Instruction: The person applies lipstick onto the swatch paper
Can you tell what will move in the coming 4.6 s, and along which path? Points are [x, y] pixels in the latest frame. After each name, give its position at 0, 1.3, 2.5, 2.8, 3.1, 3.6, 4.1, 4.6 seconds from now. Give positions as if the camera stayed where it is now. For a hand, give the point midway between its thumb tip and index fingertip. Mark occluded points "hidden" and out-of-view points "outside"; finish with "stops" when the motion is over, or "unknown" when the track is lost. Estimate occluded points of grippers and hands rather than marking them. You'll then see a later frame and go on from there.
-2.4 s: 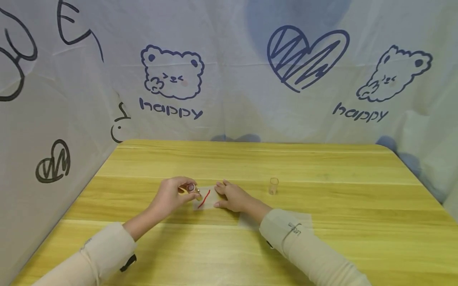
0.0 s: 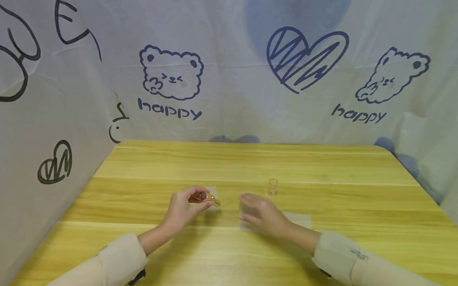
red lipstick in a metallic tube: [208, 199] [235, 203] [249, 199] [253, 200] stops
left hand: [211, 196] [236, 199] [249, 196] [252, 198] [254, 199] [254, 199] [255, 201] [254, 203]
right hand: [238, 203] [259, 215] stops

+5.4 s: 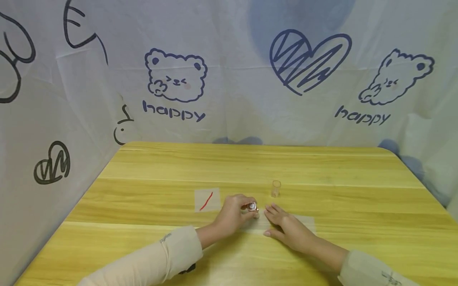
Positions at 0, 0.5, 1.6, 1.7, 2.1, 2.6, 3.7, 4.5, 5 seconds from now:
red lipstick in a metallic tube: [253, 208] [252, 210] [247, 216] [246, 217] [244, 218] [242, 219] [236, 217] [237, 208] [240, 207]
left hand: [256, 208] [254, 209] [249, 214] [248, 215] [246, 217] [243, 217] [237, 215] [237, 206] [240, 205]

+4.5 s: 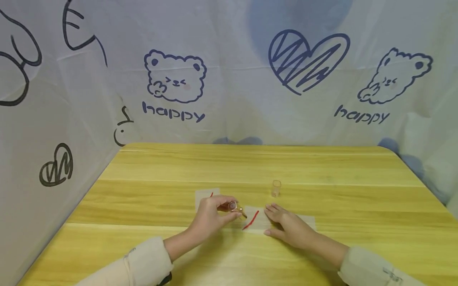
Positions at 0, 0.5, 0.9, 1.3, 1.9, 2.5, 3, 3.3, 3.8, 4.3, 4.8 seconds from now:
red lipstick in a metallic tube: [237, 208] [240, 207] [244, 207] [249, 207] [265, 210] [282, 214] [295, 215] [297, 213] [298, 212] [301, 212] [302, 212]
left hand: [237, 206] [240, 205] [243, 204] [249, 204] [265, 207] [280, 211] [294, 211] [296, 209] [297, 208] [299, 209] [300, 210]

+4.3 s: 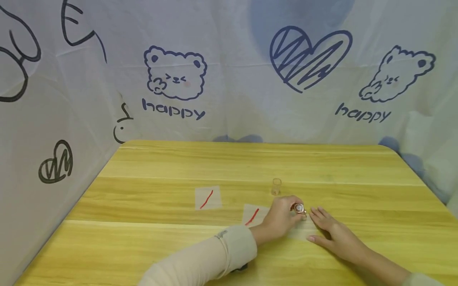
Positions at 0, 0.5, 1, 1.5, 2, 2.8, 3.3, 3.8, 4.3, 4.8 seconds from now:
red lipstick in a metallic tube: [301, 211] [302, 210] [304, 210] [304, 211] [304, 213] [302, 218] [300, 221] [298, 222] stops
left hand: [299, 208] [300, 208] [302, 209] [302, 210] [302, 212] [300, 215] [299, 217] [298, 220] [296, 221] [295, 221]

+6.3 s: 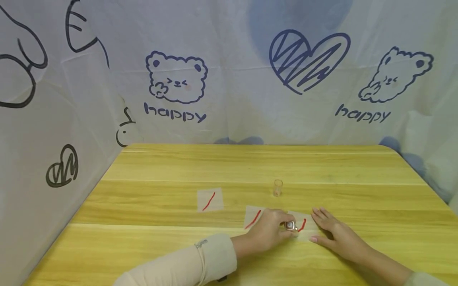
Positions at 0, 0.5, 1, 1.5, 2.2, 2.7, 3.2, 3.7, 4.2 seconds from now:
red lipstick in a metallic tube: [291, 227] [289, 227] [278, 217] [260, 205] [245, 205] [239, 209] [238, 207] [243, 209] [247, 209]
left hand: [292, 227] [289, 227] [276, 214] [259, 203] [239, 203] [232, 208] [230, 209] [235, 211] [239, 211]
right hand: [305, 221] [305, 221] [304, 221] [304, 221] [304, 220] [299, 212] [278, 212] [257, 210] [251, 206]

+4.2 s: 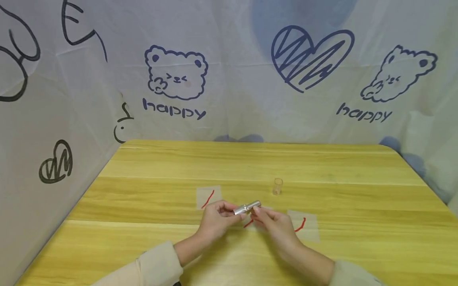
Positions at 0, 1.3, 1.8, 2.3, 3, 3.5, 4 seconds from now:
left hand: [239, 210] [250, 213] [253, 214] stops

